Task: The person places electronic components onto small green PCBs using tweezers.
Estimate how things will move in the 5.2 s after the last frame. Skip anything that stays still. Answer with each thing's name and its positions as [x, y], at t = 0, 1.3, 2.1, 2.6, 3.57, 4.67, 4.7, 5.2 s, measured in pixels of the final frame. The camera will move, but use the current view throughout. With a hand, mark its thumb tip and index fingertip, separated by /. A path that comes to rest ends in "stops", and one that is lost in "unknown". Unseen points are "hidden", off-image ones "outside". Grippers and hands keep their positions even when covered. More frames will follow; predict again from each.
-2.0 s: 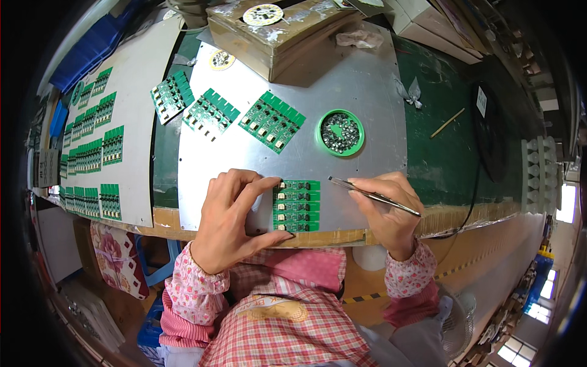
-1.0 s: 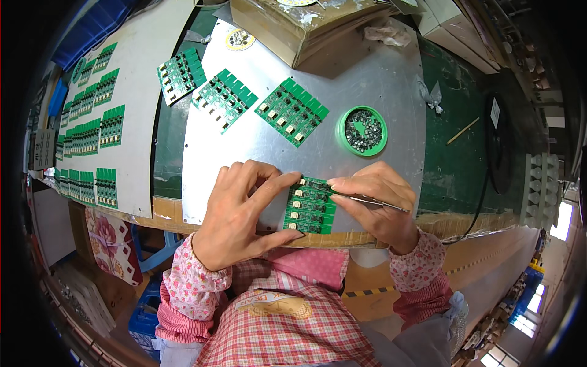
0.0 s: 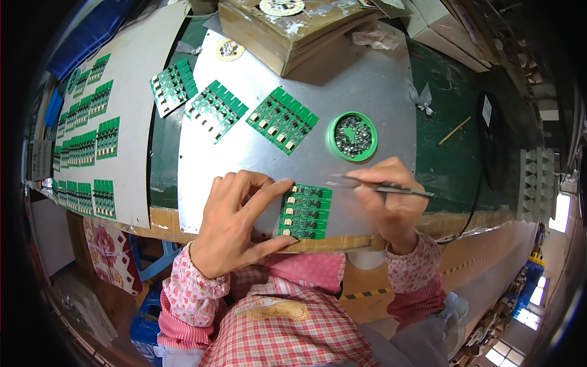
metal tweezers: [383, 188] [386, 163] [396, 165] [390, 155] [403, 195] [384, 176] [384, 176] [393, 191]
right hand: [348, 192]/[354, 179] [358, 156]/[368, 146] [366, 154]/[374, 145] [362, 150]/[371, 139] [367, 184]/[380, 173] [353, 167]/[363, 156] [353, 166]/[363, 155] [363, 179]/[373, 168]

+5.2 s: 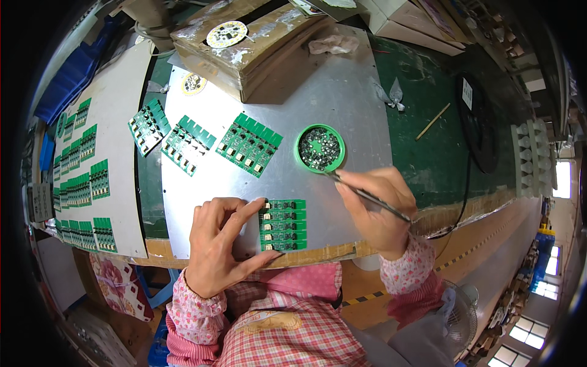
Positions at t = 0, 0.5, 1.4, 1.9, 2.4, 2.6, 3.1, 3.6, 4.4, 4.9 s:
metal tweezers: [369, 196] [366, 215] [371, 218] [367, 214] [332, 221] [330, 221] [327, 221] [328, 222] [363, 263] [386, 148]
tiny black electronic component: [325, 172] [328, 190] [328, 190] [323, 194] [284, 213] [283, 213] [283, 213] [282, 213] hidden hidden
right hand: [338, 188]/[344, 177] [341, 208]/[347, 196] [343, 211]/[351, 199] [341, 211]/[345, 199] [310, 223]/[307, 214] [307, 224]/[302, 215] [305, 226]/[302, 217] [306, 226]/[302, 219] [320, 287]/[324, 269] [360, 149]/[363, 137]

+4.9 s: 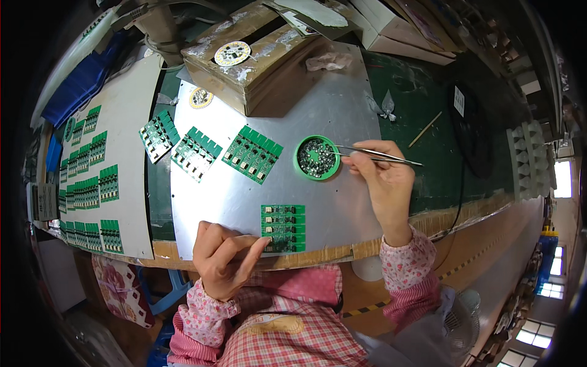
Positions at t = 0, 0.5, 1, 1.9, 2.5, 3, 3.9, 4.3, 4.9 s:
metal tweezers: [379, 155] [361, 154] [359, 156] [342, 228] [331, 220] [329, 220] [374, 209] [365, 219] [363, 216]
tiny black electronic component: hidden hidden hidden [297, 220] hidden hidden [324, 201] stops
left hand: [261, 244]/[251, 244] [265, 251]/[248, 239] [270, 256]/[250, 240] [282, 252]/[264, 197] [282, 253]/[264, 198] unknown
right hand: [355, 157]/[357, 145] [330, 155]/[336, 146] [329, 156]/[333, 147] [312, 232]/[307, 223] [303, 222]/[304, 210] [302, 222]/[301, 214] [350, 206]/[355, 198] [337, 215]/[344, 204] [337, 215]/[341, 204]

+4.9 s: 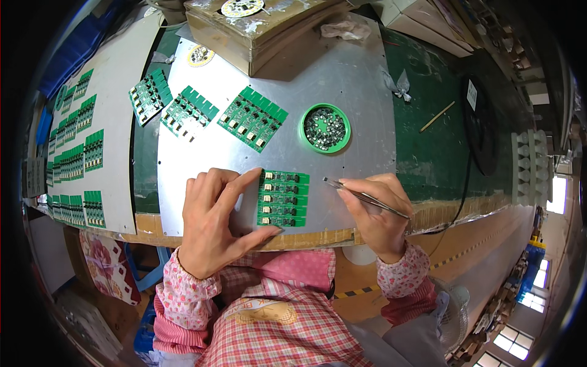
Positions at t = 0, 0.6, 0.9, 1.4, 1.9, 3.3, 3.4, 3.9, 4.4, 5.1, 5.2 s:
metal tweezers: [368, 198] [336, 210] [333, 210] [332, 210] [329, 211] [376, 133] [374, 133] [379, 136] [335, 220] [327, 220] [326, 219]
tiny black electronic component: [325, 179] [282, 199] [279, 198] [279, 197] [278, 197] hidden hidden hidden hidden hidden hidden
right hand: [338, 194]/[346, 182] [305, 212]/[305, 202] [301, 212]/[302, 203] [301, 213]/[299, 202] [300, 214]/[297, 203] [343, 130]/[350, 122] [342, 130]/[350, 121] [344, 130]/[352, 122] [306, 221]/[305, 212] [308, 226]/[295, 213] [308, 226]/[295, 213]

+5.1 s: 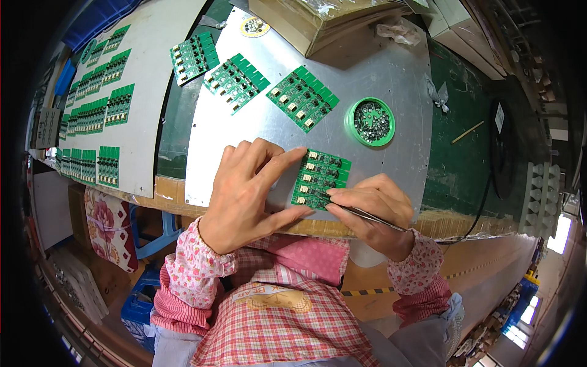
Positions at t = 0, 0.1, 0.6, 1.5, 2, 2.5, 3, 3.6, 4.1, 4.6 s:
metal tweezers: [360, 212] [358, 211] [370, 214] [415, 133] [416, 134] [409, 132] [409, 133] [409, 135] [408, 136] [421, 138]
left hand: [301, 213]/[302, 149] [301, 213]/[302, 150] [301, 211]/[303, 148] [296, 212]/[295, 152] [298, 214]/[298, 154] [299, 213]/[298, 151] [299, 213]/[300, 152] [299, 213]/[300, 151] [300, 212]/[300, 150] [317, 211]/[316, 151]
right hand: [338, 215]/[331, 200] [338, 215]/[331, 199] [337, 211]/[337, 198] [390, 123]/[398, 116] [389, 123]/[396, 119] [380, 123]/[390, 116] unknown

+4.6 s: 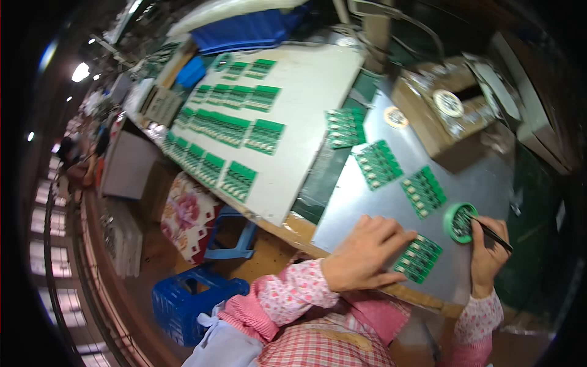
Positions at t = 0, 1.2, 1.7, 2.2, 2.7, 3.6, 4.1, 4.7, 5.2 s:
metal tweezers: [490, 233] [476, 279] [477, 278] [478, 277] [476, 279] [465, 287] [470, 286] [429, 293] [428, 292]
tiny black electronic component: hidden [470, 249] [470, 249] [470, 249] [468, 250] [456, 259] [454, 259] [405, 271] [405, 269]
left hand: [401, 277]/[416, 232] [378, 272]/[395, 227] [379, 273]/[396, 226] [379, 273]/[395, 226] [378, 273]/[396, 226] [382, 272]/[400, 227] [385, 272]/[404, 226] [383, 276]/[400, 233] [385, 278]/[400, 234]
right hand: [473, 224]/[477, 219] [462, 264]/[473, 261] [462, 263]/[473, 259] [465, 262]/[475, 260] [463, 264]/[474, 260] [450, 272]/[461, 268] [452, 275]/[462, 268] [408, 285]/[415, 280] [408, 285]/[411, 284]

